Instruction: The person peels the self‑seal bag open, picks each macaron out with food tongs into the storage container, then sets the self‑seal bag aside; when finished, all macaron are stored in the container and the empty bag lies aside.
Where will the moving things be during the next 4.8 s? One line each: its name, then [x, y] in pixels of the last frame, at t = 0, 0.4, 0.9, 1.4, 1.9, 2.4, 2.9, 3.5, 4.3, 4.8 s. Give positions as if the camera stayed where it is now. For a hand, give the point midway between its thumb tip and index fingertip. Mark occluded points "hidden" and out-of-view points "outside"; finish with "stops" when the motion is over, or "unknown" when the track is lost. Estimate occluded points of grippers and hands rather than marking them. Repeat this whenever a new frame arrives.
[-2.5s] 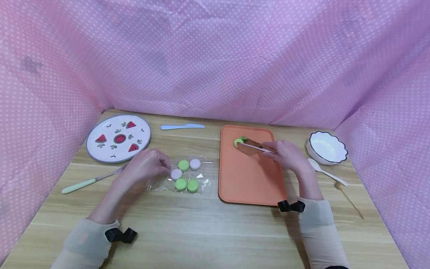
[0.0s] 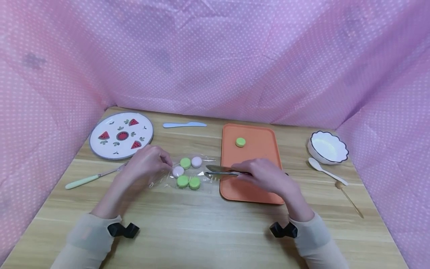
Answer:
metal food tongs: [232, 172] [229, 169] [224, 164] [220, 162] [220, 162] [220, 163] [221, 164] [233, 163] [277, 146] [276, 148]
pink macaron: [196, 161] [196, 161] [196, 161] [196, 160] [197, 160] [197, 162] [198, 163] [209, 160] [257, 139] [256, 142]
right hand: [233, 177] [228, 176] [224, 170] [223, 167] [223, 167] [223, 168] [224, 169] [234, 169] [281, 151] [280, 153]

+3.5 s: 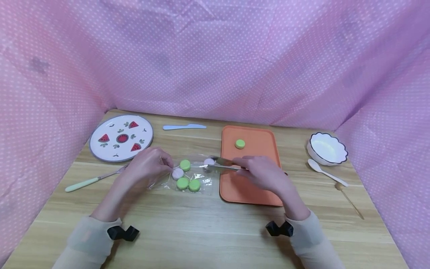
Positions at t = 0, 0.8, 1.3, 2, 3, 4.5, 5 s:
metal food tongs: [232, 166] [276, 148] [275, 150] [275, 150] [275, 151] [267, 151] [236, 171]
pink macaron: [209, 163] [256, 141] [256, 144] [255, 145] [256, 146] hidden [255, 146]
right hand: [233, 171] [280, 153] [279, 155] [278, 155] [278, 155] [268, 156] [238, 176]

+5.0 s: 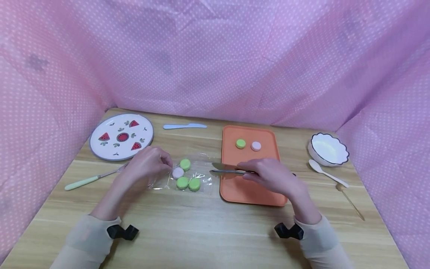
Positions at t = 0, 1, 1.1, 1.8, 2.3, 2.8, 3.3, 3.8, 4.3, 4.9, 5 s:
metal food tongs: [236, 170] [222, 177] [220, 179] [219, 181] [220, 178] [220, 178] [224, 174] [261, 155] [264, 157] stops
green macaron: [194, 184] [194, 184] [194, 184] [193, 185] [196, 181] [196, 180] [201, 176] [238, 151] [242, 154] stops
right hand: [239, 176] [226, 185] [225, 185] [223, 186] [223, 184] [224, 184] [227, 178] [261, 162] [267, 164] stops

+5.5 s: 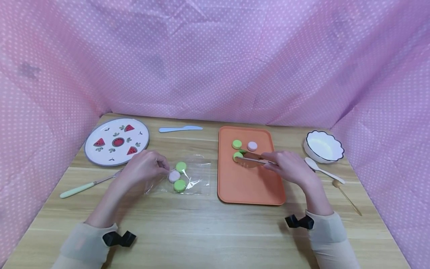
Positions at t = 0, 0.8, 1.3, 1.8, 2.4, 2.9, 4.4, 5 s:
metal food tongs: [260, 158] [260, 158] [261, 158] [261, 158] [261, 158] [258, 156] [209, 166] [208, 166]
right hand: [262, 164] [262, 164] [263, 165] [263, 165] [263, 166] [259, 164] [207, 172] [208, 173]

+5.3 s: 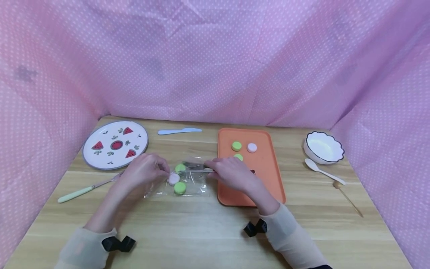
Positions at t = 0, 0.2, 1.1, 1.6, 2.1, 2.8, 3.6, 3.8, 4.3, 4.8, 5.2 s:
metal food tongs: [207, 168] [207, 168] [208, 168] [212, 169] [211, 169] [220, 168] [277, 163] [275, 163] stops
green macaron: [180, 170] [180, 169] [182, 169] [185, 172] [185, 171] [196, 168] [255, 158] stops
right hand: [208, 175] [208, 175] [209, 176] [215, 177] [211, 177] [220, 173] [282, 169] stops

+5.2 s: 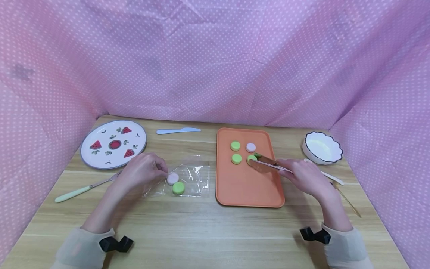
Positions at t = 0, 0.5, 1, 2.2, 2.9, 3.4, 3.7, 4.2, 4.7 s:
metal food tongs: [273, 164] [273, 164] [273, 164] [264, 158] [220, 177] [207, 179] [203, 181] stops
right hand: [278, 170] [278, 171] [278, 171] [265, 165] [222, 181] [211, 186] [207, 187] stops

